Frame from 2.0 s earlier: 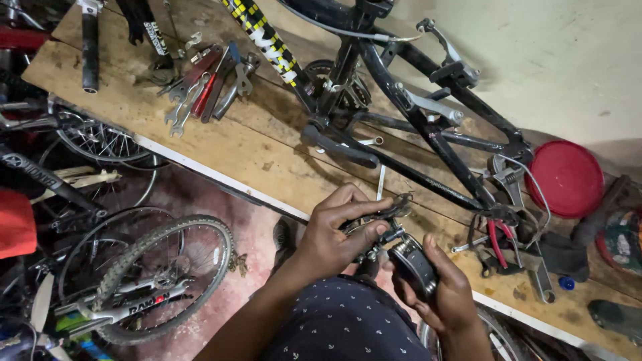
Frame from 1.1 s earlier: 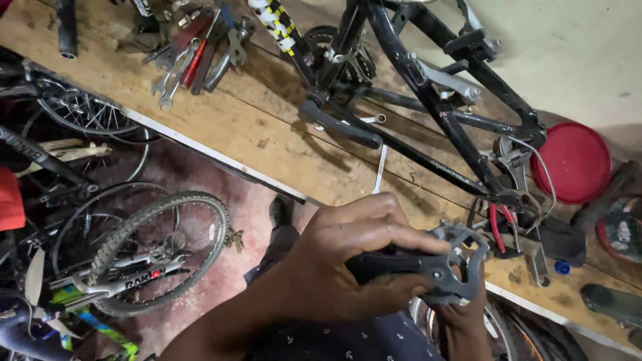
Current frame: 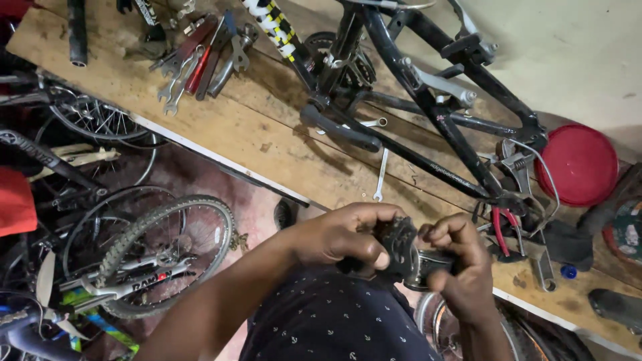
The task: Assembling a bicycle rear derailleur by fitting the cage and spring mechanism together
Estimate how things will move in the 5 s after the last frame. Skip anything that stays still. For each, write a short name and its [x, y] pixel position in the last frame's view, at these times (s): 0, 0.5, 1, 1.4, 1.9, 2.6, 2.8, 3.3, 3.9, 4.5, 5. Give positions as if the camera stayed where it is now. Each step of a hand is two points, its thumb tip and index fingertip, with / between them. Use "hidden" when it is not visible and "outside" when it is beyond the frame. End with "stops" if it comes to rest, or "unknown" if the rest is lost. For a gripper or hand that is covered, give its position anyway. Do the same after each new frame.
black rear derailleur: [389, 251] [376, 238] [368, 240] [368, 247] [366, 243] [368, 245] [362, 242] [360, 242] [370, 243] [374, 247] [379, 253]
black folding hex key multi-tool: [431, 267] [429, 258] [412, 255] [414, 258] [410, 253] [404, 267] [402, 261] [400, 255] [404, 268] [413, 262] [416, 281]
left hand: [385, 257]/[413, 230] [372, 240]/[398, 229] [366, 240]/[386, 229] [365, 248]/[384, 238] [367, 235]/[384, 227] [367, 237]/[374, 230] [361, 232]/[369, 225] [361, 229]/[369, 223] [371, 234]/[378, 227] [374, 241]/[380, 233] [376, 243]/[384, 235]
right hand: [437, 284]/[433, 237] [428, 280]/[412, 243] [418, 252]/[407, 251] [401, 279]/[414, 240] [402, 266]/[397, 242] [405, 248]/[399, 251] [376, 286]/[405, 250] [414, 258]/[385, 249] [410, 240]/[392, 248] [425, 252]/[398, 252] [417, 256]/[399, 262]

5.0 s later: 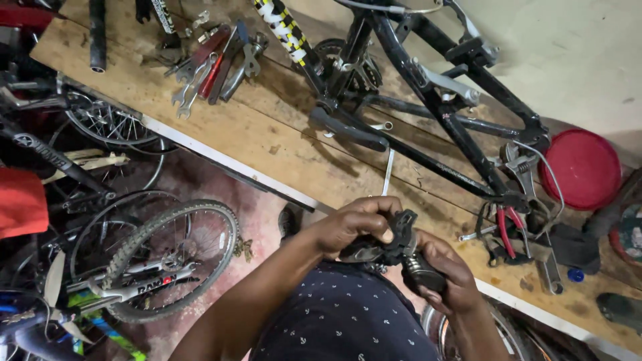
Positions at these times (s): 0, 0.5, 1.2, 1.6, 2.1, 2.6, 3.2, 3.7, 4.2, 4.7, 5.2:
black rear derailleur: [387, 243] [382, 233] [393, 235] [427, 247] [447, 259] [448, 253] [402, 243] [393, 241] [379, 241] stops
black folding hex key multi-tool: [423, 273] [417, 261] [433, 252] hidden hidden hidden [449, 255] [447, 254] [433, 262] [426, 262] [428, 257]
left hand: [385, 233]/[392, 226] [382, 225]/[389, 218] [396, 228]/[403, 220] [418, 253]/[425, 233] [428, 266]/[436, 246] [447, 259]/[452, 242] [407, 227]/[420, 222] [396, 222]/[418, 218] [383, 220]/[396, 206] stops
right hand: [425, 248]/[406, 255] [434, 255]/[404, 249] [411, 265]/[431, 241] [446, 284]/[443, 244] [455, 300]/[459, 253] [457, 297]/[462, 248] [451, 266]/[443, 235] [439, 268]/[437, 241] [457, 286]/[422, 254] [430, 237]/[412, 256] [419, 276]/[426, 248]

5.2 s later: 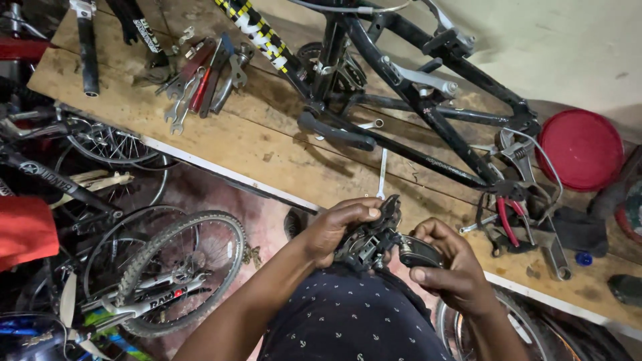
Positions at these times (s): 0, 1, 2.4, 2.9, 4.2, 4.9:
black rear derailleur: [371, 237] [373, 231] [375, 234] [377, 236] [431, 261] [434, 266]
black folding hex key multi-tool: [421, 255] [416, 243] [416, 257] [423, 260] hidden hidden
left hand: [372, 217]/[386, 203] [373, 207]/[385, 200] [381, 212]/[394, 207] [383, 214]/[395, 205] [415, 254]/[423, 253] [422, 270]/[423, 250]
right hand: [413, 275]/[419, 246] [416, 243]/[422, 233] [401, 269]/[394, 253] [400, 280]/[425, 250] [458, 282]/[434, 237] [485, 310]/[485, 260]

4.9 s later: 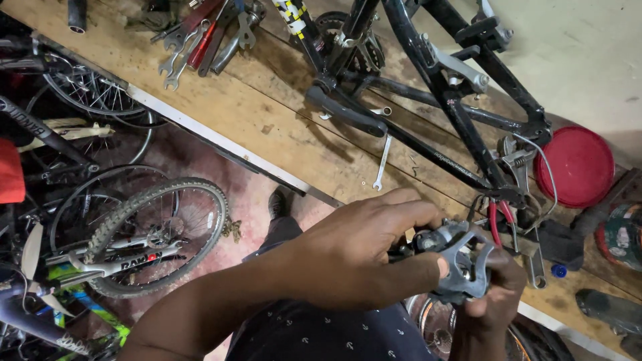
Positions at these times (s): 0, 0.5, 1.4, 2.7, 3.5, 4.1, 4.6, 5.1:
black rear derailleur: [451, 261] [450, 259] [447, 273] [437, 268] [436, 255] [434, 247] [430, 257] [424, 261]
left hand: [444, 264]/[438, 243] [438, 259]/[420, 252] [429, 286]/[415, 269] [423, 276]/[428, 258] [424, 261]/[431, 227] [423, 243]/[432, 232] [423, 252]/[437, 230] [412, 253]/[419, 255]
right hand: [476, 309]/[480, 261] [472, 308]/[471, 270] [470, 320]/[468, 290] [476, 264]/[448, 252] [471, 240]/[436, 239] [447, 254]/[431, 245] [437, 274]/[426, 231] [436, 307]/[426, 237]

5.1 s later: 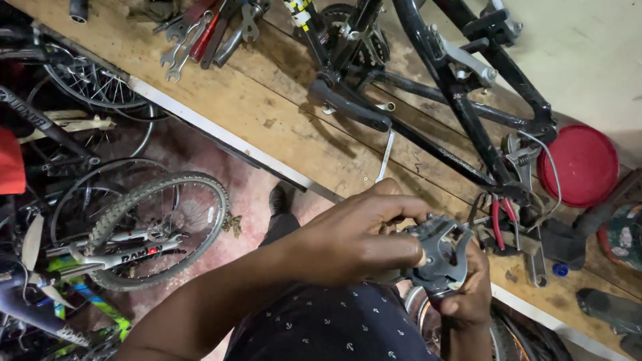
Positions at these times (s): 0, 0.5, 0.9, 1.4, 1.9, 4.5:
black rear derailleur: [431, 255] [430, 261] [406, 246] [391, 228] [378, 210] [455, 246]
black folding hex key multi-tool: hidden hidden [442, 283] [438, 265] [417, 244] hidden
left hand: [420, 246]/[426, 249] [416, 258]/[433, 238] [405, 218]/[424, 219] [395, 201]/[411, 206] [373, 205]/[389, 193] [427, 279]/[437, 245]
right hand: [440, 303]/[431, 233] [482, 283]/[422, 269] [487, 280]/[421, 275] [481, 246]/[410, 253] [449, 226]/[407, 233] unknown

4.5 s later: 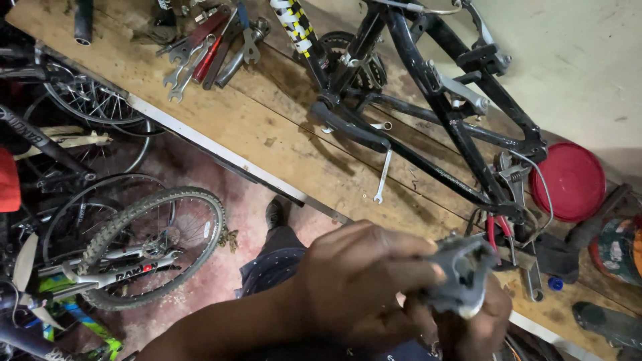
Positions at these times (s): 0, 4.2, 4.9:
black rear derailleur: [453, 275] [480, 299] [449, 300]
left hand: [428, 306]/[436, 273] [463, 310]/[462, 250] [434, 304]/[440, 290]

